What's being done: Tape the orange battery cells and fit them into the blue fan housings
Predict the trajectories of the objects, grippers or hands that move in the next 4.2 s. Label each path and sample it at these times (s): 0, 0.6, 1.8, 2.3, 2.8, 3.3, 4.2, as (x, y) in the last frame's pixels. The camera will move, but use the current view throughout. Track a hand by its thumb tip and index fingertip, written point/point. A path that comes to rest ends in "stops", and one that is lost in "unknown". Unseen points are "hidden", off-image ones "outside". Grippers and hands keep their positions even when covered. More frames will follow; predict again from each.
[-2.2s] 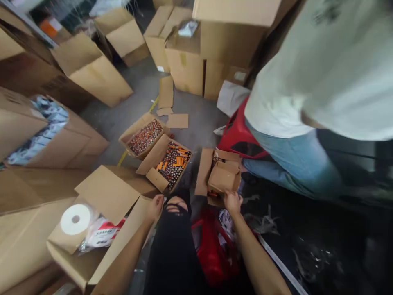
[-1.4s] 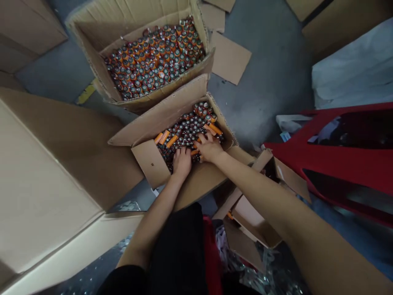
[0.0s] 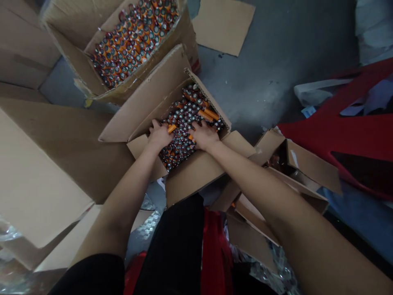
bunch of orange battery cells: (171, 129) (177, 129) hidden (190, 141) (190, 142) (290, 217) (263, 181)
bunch of orange battery cells: hidden (196, 132) (200, 124) (199, 125) (199, 125) (308, 221) (267, 180)
right hand: (196, 144)/(189, 135) (196, 133)/(192, 131) (197, 131)/(197, 119) (193, 131)/(196, 119) (191, 127)/(193, 125) (302, 227)/(311, 214) (276, 203)/(281, 206)

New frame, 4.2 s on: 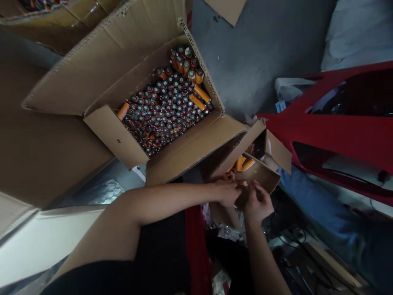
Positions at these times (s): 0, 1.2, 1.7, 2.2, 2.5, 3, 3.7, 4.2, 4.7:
small cardboard box: (253, 179) (256, 198) (250, 192) (246, 184) (232, 192) stops
bunch of orange battery cells: (242, 166) (249, 186) (241, 179) (245, 172) (224, 176) stops
bunch of orange battery cells: hidden hidden hidden hidden hidden (197, 98) (180, 63) (174, 85) (165, 88)
left hand: (234, 201)/(239, 191) (239, 199)/(241, 187) (234, 192)/(230, 189) (235, 181)/(228, 182) (224, 143)/(216, 155) (148, 164)/(136, 151) (138, 132)/(113, 122) (126, 118)/(122, 112) (145, 98)/(152, 101)
right hand: (251, 184)/(254, 186) (261, 202)/(260, 200) (263, 191)/(262, 190) (249, 184)/(254, 179) (263, 176)/(279, 167) (185, 103)/(191, 88) (184, 63)/(186, 26) (168, 98)/(168, 68) (169, 88)/(162, 69)

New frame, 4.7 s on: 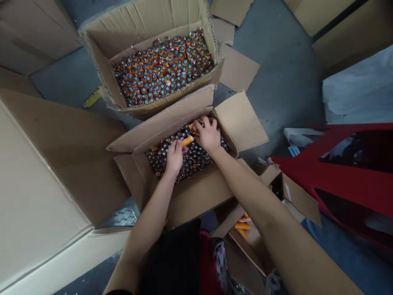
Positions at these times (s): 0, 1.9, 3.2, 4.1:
bunch of orange battery cells: (193, 134) (250, 232) stops
left hand: (179, 142)/(183, 144) (260, 197)/(265, 191) (208, 163)/(208, 155) (209, 164)/(208, 157)
right hand: (196, 135)/(193, 122) (277, 219)/(277, 211) (181, 146)/(190, 130) (185, 132)/(188, 131)

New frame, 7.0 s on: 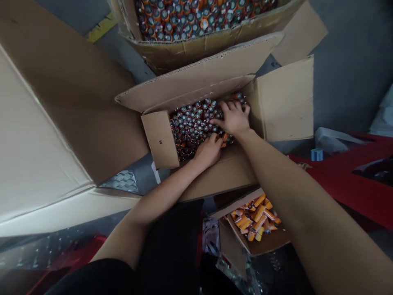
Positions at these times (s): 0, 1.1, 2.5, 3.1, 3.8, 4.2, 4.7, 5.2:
bunch of orange battery cells: hidden hidden (226, 117) (221, 120) (220, 122) (229, 122) (301, 203) (279, 220)
few orange battery cells: hidden hidden hidden hidden (219, 149) (221, 149) (222, 157) (264, 213)
left hand: (217, 149)/(221, 144) (217, 150)/(221, 146) (213, 155)/(221, 148) (218, 155)/(217, 150) (218, 156)/(218, 151) (219, 152)/(219, 149) (234, 155)/(237, 161) (271, 236)/(275, 218)
right hand: (209, 119)/(218, 105) (205, 128)/(208, 113) (216, 125)/(214, 123) (215, 125)/(210, 125) (218, 125)/(211, 122) (220, 120)/(219, 112) (313, 201)/(290, 180) (272, 238)/(266, 225)

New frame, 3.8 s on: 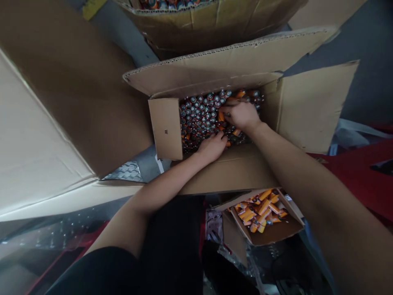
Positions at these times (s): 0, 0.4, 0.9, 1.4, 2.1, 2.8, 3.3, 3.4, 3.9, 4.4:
bunch of orange battery cells: (228, 111) (239, 111) (317, 202) (283, 214) (289, 214) hidden hidden hidden hidden hidden
few orange battery cells: (226, 141) (228, 140) (230, 150) (269, 206) hidden hidden hidden hidden hidden hidden
bunch of orange battery cells: hidden hidden hidden hidden hidden (250, 100) (250, 100) (250, 100) (247, 103) (243, 105)
left hand: (225, 148)/(224, 143) (226, 143)/(226, 140) (244, 148)/(246, 154) (274, 229)/(280, 212) (254, 140)/(255, 142) (231, 144)/(234, 140) (229, 140)/(230, 121) (229, 140)/(230, 121) (228, 141)/(231, 124) (228, 140)/(232, 125)
right hand: (226, 115)/(218, 111) (230, 108)/(228, 100) (334, 202)/(305, 176) (276, 231)/(270, 218) (240, 106)/(242, 92) (228, 110)/(239, 92) (227, 111)/(230, 90) (225, 109)/(231, 88) (232, 103)/(235, 92) (228, 118)/(231, 106)

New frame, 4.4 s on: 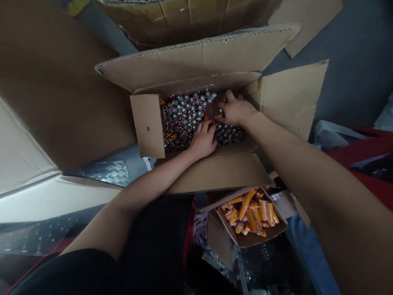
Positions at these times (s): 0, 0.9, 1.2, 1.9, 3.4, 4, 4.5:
small cardboard box: (252, 216) (252, 216) (252, 216) (252, 216) (252, 215) outside hidden
bunch of orange battery cells: (226, 105) (221, 106) (219, 106) (292, 244) hidden hidden hidden
left hand: (214, 140)/(218, 126) (214, 140)/(219, 126) (214, 140)/(218, 126) (215, 138)/(218, 124) (233, 210)/(227, 204) outside unknown
right hand: (215, 119)/(218, 107) (219, 115)/(217, 110) (216, 108)/(217, 105) (299, 255)/(300, 238) (260, 200)/(261, 193) outside unknown

